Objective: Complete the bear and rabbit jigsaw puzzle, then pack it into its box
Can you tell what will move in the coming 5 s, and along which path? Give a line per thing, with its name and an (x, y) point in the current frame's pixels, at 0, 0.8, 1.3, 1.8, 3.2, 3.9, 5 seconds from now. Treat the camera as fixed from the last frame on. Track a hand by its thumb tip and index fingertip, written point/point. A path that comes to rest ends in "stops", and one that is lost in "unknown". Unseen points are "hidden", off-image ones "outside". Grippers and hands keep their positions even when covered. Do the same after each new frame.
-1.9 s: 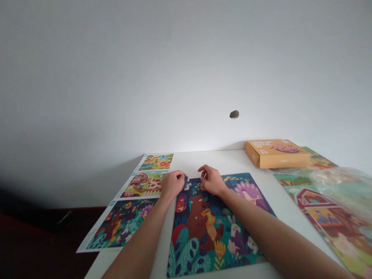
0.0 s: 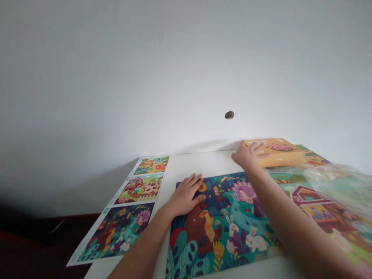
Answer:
orange puzzle box: (273, 152) (238, 159) (227, 162) (206, 161) (189, 159) (186, 157) (198, 166)
clear plastic bag: hidden hidden (224, 183) (224, 183) (224, 183) (224, 146) (253, 160)
left hand: (204, 197)/(205, 179) (205, 199)/(207, 182) (203, 194)/(203, 176) (189, 175)/(181, 162) (177, 174)/(180, 174) (175, 172)/(177, 172) (192, 178)/(195, 178)
right hand: (237, 154)/(244, 145) (209, 169)/(209, 157) (222, 157)/(234, 153) (218, 153)/(229, 152) (227, 144)/(222, 139) (242, 147)/(240, 146) (226, 214)/(225, 189)

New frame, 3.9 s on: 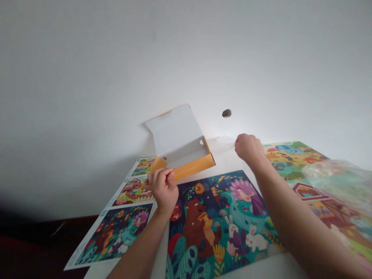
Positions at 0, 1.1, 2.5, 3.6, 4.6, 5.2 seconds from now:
orange puzzle box: (183, 157) (196, 166) (200, 167) stops
bear and rabbit jigsaw puzzle: (218, 222) (216, 226) (221, 249) stops
clear plastic bag: (222, 145) (251, 159) stops
left hand: (172, 172)/(174, 172) (190, 178)/(193, 177) (175, 206)/(174, 200) (179, 202)/(179, 201) (174, 214)/(184, 201) (176, 213)/(183, 209)
right hand: (240, 145)/(238, 145) (224, 213)/(223, 188) (193, 210)/(192, 195) stops

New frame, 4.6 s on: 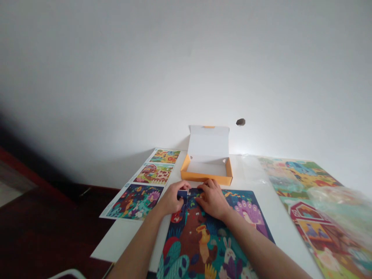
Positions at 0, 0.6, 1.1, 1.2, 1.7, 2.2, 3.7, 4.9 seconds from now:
bunch of dark blue puzzle pieces: (183, 194) (182, 194) (182, 194) (183, 192) (184, 186) (187, 184) (190, 183) (194, 185)
left hand: (181, 199)/(190, 190) (182, 198)/(188, 197) (182, 197)/(185, 196) (183, 195)/(187, 194) (186, 186)/(186, 187) (189, 185)/(189, 185) (188, 184)/(190, 183) (194, 189)/(197, 176)
right hand: (197, 199)/(198, 188) (198, 199)/(197, 188) (198, 199)/(197, 188) (197, 199)/(197, 187) (196, 200)/(197, 188) (199, 199)/(195, 182) (198, 190)/(196, 192) (202, 186)/(199, 186)

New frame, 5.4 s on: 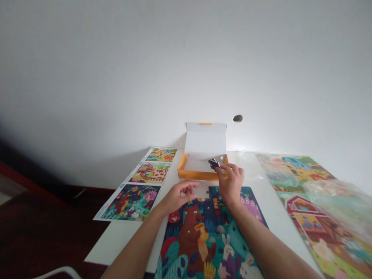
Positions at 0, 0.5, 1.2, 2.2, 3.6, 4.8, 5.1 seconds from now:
left hand: (195, 196)/(199, 185) (197, 203)/(202, 192) (199, 216)/(203, 198) (209, 192)/(209, 183) (210, 194)/(211, 193) (212, 186)/(210, 187) (211, 186)/(210, 185)
right hand: (219, 168)/(220, 168) (224, 169)/(223, 171) (217, 188)/(214, 186) (222, 190)/(220, 184) (222, 185)/(219, 185) (226, 174)/(225, 179) (226, 174)/(229, 181)

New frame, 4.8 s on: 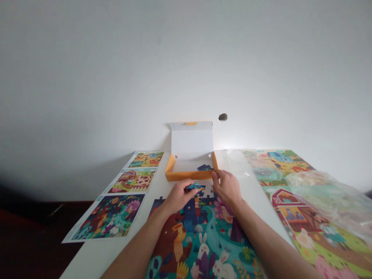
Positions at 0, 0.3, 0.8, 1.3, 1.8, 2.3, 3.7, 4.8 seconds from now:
bunch of teal and purple puzzle pieces: (195, 188) (196, 187) (196, 187) (196, 188) (196, 188) (196, 188) (201, 196) (205, 196)
left hand: (199, 189)/(197, 190) (198, 189)/(198, 188) (198, 190)/(198, 188) (199, 190)/(198, 189) (199, 190)/(197, 192) (199, 190)/(197, 192) (205, 201)/(207, 193) (212, 205)/(213, 192)
right hand: (212, 175)/(213, 180) (214, 175)/(217, 182) (213, 176)/(219, 186) (209, 176)/(217, 184) (209, 175)/(217, 185) (211, 177)/(216, 187) (208, 174)/(207, 178) (213, 173)/(205, 175)

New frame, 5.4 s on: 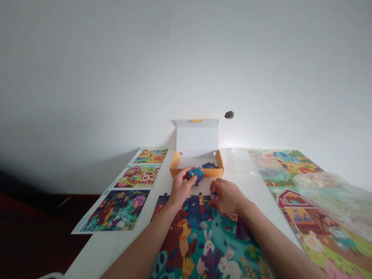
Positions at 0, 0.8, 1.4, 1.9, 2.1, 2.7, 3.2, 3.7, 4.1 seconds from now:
bunch of teal and purple puzzle pieces: (196, 174) (202, 179) (184, 162) (185, 157) (186, 158) (187, 164) stops
left hand: (196, 176)/(194, 168) (202, 179)/(202, 171) (183, 165)/(179, 161) (178, 164)/(180, 159) (170, 163)/(179, 156) (164, 162)/(172, 152) (196, 176)/(197, 179) (200, 186)/(207, 186) (198, 183)/(206, 183)
right hand: (213, 203)/(213, 191) (205, 185)/(204, 183) (206, 180)/(204, 180) (206, 182)/(203, 182) (206, 182)/(203, 182) (209, 184)/(205, 182) (204, 201)/(205, 193) (204, 202)/(205, 196) (201, 210)/(203, 194)

